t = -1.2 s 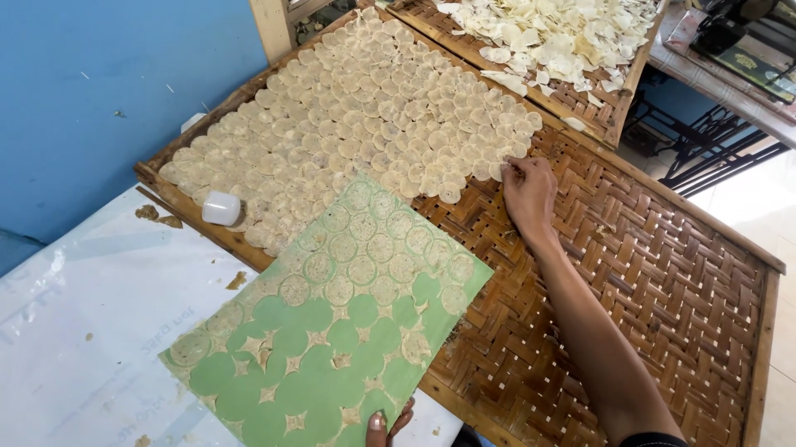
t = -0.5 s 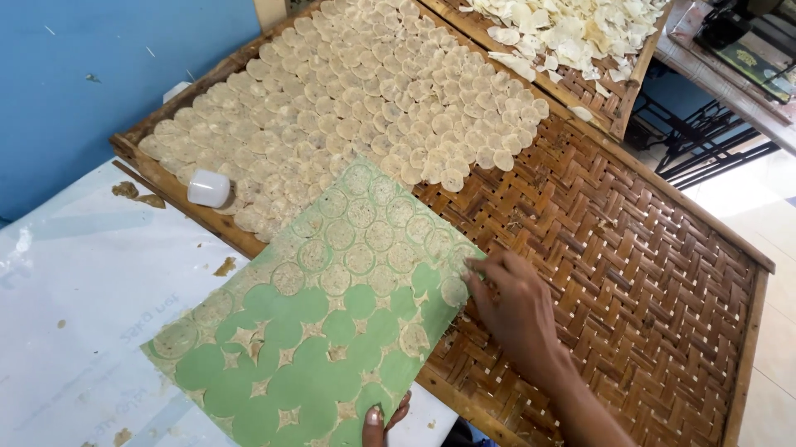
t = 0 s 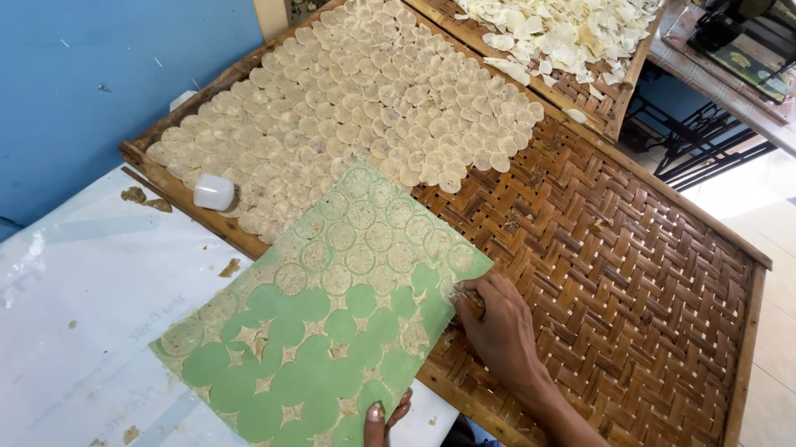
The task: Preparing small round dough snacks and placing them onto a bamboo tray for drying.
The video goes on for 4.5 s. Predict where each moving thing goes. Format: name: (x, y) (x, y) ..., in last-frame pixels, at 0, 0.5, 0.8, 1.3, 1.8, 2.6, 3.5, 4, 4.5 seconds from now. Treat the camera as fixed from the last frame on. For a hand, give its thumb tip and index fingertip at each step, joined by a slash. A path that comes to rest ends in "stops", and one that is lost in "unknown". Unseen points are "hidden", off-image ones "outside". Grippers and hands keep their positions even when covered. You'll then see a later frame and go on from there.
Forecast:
small round dough piece: (451, 292) (450, 291) (481, 220) (478, 169) stops
small round dough piece: (460, 257) (460, 257) (460, 257) (460, 257) (460, 257) (461, 257) (461, 254) (490, 182) (492, 174)
right hand: (457, 302)/(462, 290) (467, 295)/(467, 284) (490, 225)/(488, 213) (485, 170)/(487, 164) (483, 167)/(486, 160) (473, 256)/(476, 248) (468, 261)/(471, 252) (495, 183)/(501, 176) (499, 173)/(500, 159)

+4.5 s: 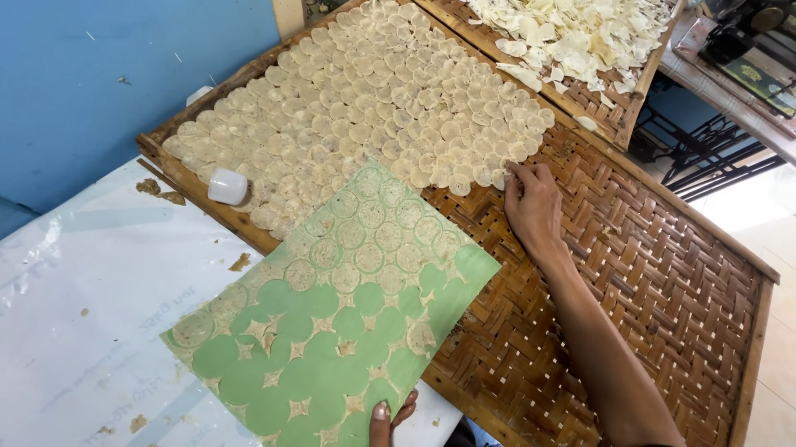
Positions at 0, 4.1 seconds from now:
right hand: (510, 179)/(511, 166) (409, 269)/(414, 263)

